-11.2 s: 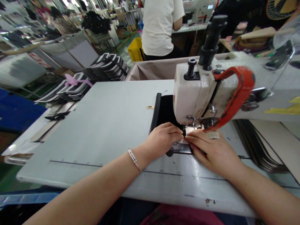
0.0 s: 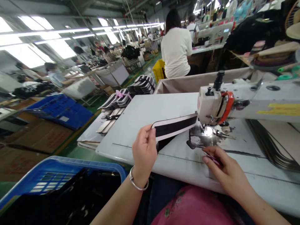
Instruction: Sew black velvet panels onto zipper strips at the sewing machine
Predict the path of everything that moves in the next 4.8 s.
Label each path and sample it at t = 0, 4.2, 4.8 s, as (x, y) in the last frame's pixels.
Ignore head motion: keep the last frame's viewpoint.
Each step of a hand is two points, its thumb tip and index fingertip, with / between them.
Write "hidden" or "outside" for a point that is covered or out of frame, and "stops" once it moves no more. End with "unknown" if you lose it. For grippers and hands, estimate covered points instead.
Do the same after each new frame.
black velvet zipper panel with beige strip: (174, 128) (171, 139) (177, 109)
left hand: (153, 131)/(153, 128) (178, 171)/(185, 160) (177, 126)/(183, 124)
right hand: (205, 158)/(204, 152) (224, 173)/(216, 176) (241, 170)/(233, 172)

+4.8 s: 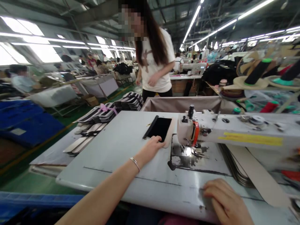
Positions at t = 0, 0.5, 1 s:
left hand: (160, 146)/(166, 145) (164, 138)/(169, 137) (166, 143)/(169, 134)

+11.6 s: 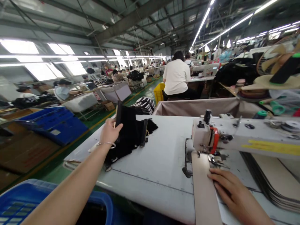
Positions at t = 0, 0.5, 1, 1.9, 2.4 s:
beige rounded strip: (205, 191) (207, 195) (207, 194) (211, 199) (213, 199)
black velvet zipper panel: (126, 122) (170, 178) (172, 183) (184, 187) (190, 192)
left hand: (121, 125)/(117, 123) (171, 165)/(174, 154) (184, 157)/(184, 155) (195, 156)/(195, 156) (195, 155)/(196, 156)
right hand: (216, 185)/(208, 177) (212, 176)/(202, 170) (212, 174)/(201, 167) stops

